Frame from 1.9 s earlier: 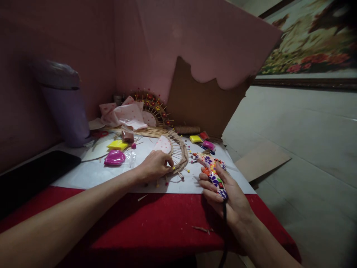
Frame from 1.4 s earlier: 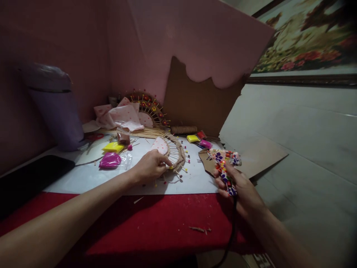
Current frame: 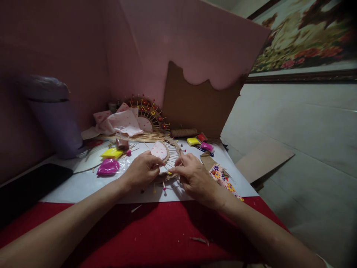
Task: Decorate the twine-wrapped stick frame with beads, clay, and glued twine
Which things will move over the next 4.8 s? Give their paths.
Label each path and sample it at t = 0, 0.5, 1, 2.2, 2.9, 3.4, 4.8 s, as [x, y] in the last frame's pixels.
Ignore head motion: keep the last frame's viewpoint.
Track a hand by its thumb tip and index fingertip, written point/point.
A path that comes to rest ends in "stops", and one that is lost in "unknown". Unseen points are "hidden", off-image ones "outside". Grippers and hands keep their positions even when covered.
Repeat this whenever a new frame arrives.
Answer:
left hand: [157, 166]/[166, 165] [153, 162]/[159, 162] [154, 165]/[160, 165] [154, 167]/[161, 167] [155, 167]/[162, 167] [163, 176]/[172, 177] [164, 179]/[169, 184]
right hand: [181, 174]/[169, 174] [176, 179]/[170, 183] [176, 178]/[169, 177] [172, 173]/[170, 175] [173, 173]/[173, 174] [183, 172]/[175, 172] [175, 173]/[171, 173]

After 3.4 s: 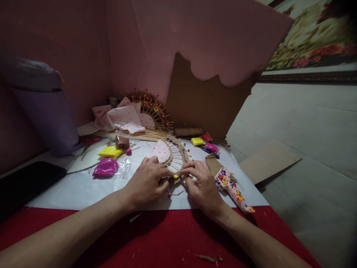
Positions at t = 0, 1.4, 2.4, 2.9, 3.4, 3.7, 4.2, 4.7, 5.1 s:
yellow clay lump: hidden hidden hidden hidden hidden [148, 155] [151, 157] [154, 156] [166, 160]
left hand: [166, 180]/[175, 181] [167, 184]/[172, 188] [162, 176]/[169, 175] [163, 175]/[169, 175] [160, 171]/[169, 167] [155, 160]/[158, 153] [166, 158]/[161, 159] [161, 159]/[162, 153] [170, 160]/[171, 157]
right hand: [189, 176]/[179, 176] [179, 177]/[175, 177] [182, 183]/[169, 182] [185, 182]/[170, 180] [195, 172]/[184, 170] [192, 176]/[177, 175] [187, 180]/[175, 181] [183, 182]/[173, 182] [194, 173]/[181, 167]

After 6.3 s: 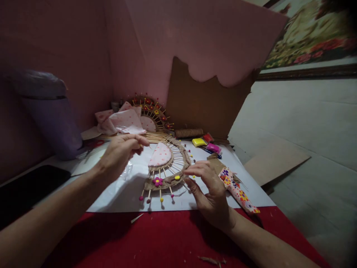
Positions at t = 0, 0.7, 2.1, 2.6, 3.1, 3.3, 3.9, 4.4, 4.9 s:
magenta clay lump: hidden hidden [181, 179] [173, 171] [180, 183] [180, 181] hidden hidden hidden
left hand: [144, 145]/[148, 147] [127, 153]/[128, 156] [184, 169]/[174, 177] [178, 165]/[173, 171] [185, 177]/[179, 180] [187, 180]/[178, 180] [187, 178]/[180, 178] [181, 189]/[174, 184] [177, 169]/[177, 167]
right hand: [189, 180]/[185, 176] [190, 179]/[184, 179] [185, 187]/[176, 189] [196, 265]/[177, 262] [183, 188]/[180, 183] [183, 189]/[180, 184] [185, 185]/[181, 184] [183, 190]/[178, 190] [192, 168]/[188, 168]

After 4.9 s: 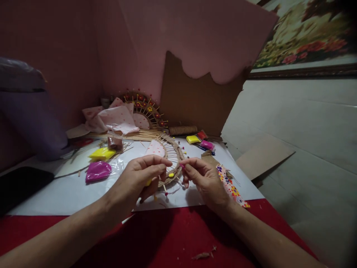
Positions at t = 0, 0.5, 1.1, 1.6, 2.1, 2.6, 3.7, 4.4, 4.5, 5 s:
left hand: [169, 167]/[170, 165] [174, 165]/[168, 175] [180, 180]/[175, 184] [179, 177]/[168, 184] [164, 174]/[169, 179] [165, 173]/[169, 173] [175, 173]/[165, 173] [168, 165]/[173, 177] [166, 163]/[173, 177] [168, 162]/[174, 174]
right hand: [185, 166]/[181, 165] [185, 167]/[181, 171] [175, 184]/[177, 181] [178, 180]/[178, 181] [179, 173]/[179, 173] [179, 173]/[179, 173] [180, 173]/[180, 174] [181, 174]/[179, 171] [180, 176]/[181, 176] [185, 170]/[183, 178]

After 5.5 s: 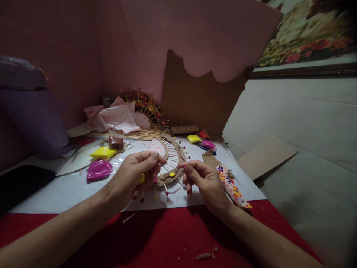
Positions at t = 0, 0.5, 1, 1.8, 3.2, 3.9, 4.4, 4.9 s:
small magenta clay bead: hidden [186, 158] [183, 164] [180, 171] [178, 173] stops
left hand: [162, 155]/[164, 164] [161, 153]/[160, 162] [163, 165]/[168, 165] [160, 168]/[158, 174] [168, 176]/[165, 181] [168, 176]/[163, 186] stops
right hand: [185, 166]/[180, 166] [187, 153]/[188, 158] [181, 169]/[177, 167] [180, 173]/[181, 171] [178, 173]/[178, 176] [179, 177]/[177, 178] [181, 176]/[178, 178] [185, 176]/[177, 175]

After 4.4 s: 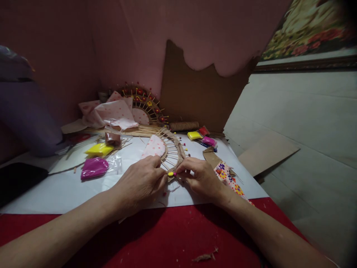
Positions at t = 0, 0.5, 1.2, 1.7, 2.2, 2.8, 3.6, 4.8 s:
left hand: [167, 175]/[162, 183] [167, 175]/[161, 184] [166, 175]/[160, 185] [166, 176]/[160, 184] [166, 173]/[161, 181] [165, 175]/[161, 183] [164, 166]/[168, 158] [163, 155]/[164, 163]
right hand: [180, 174]/[177, 176] [184, 174]/[176, 173] [182, 182]/[176, 180] [177, 175]/[175, 174] [181, 167]/[177, 167] [178, 180]/[173, 181] [181, 186]/[164, 183] [183, 173]/[180, 170]

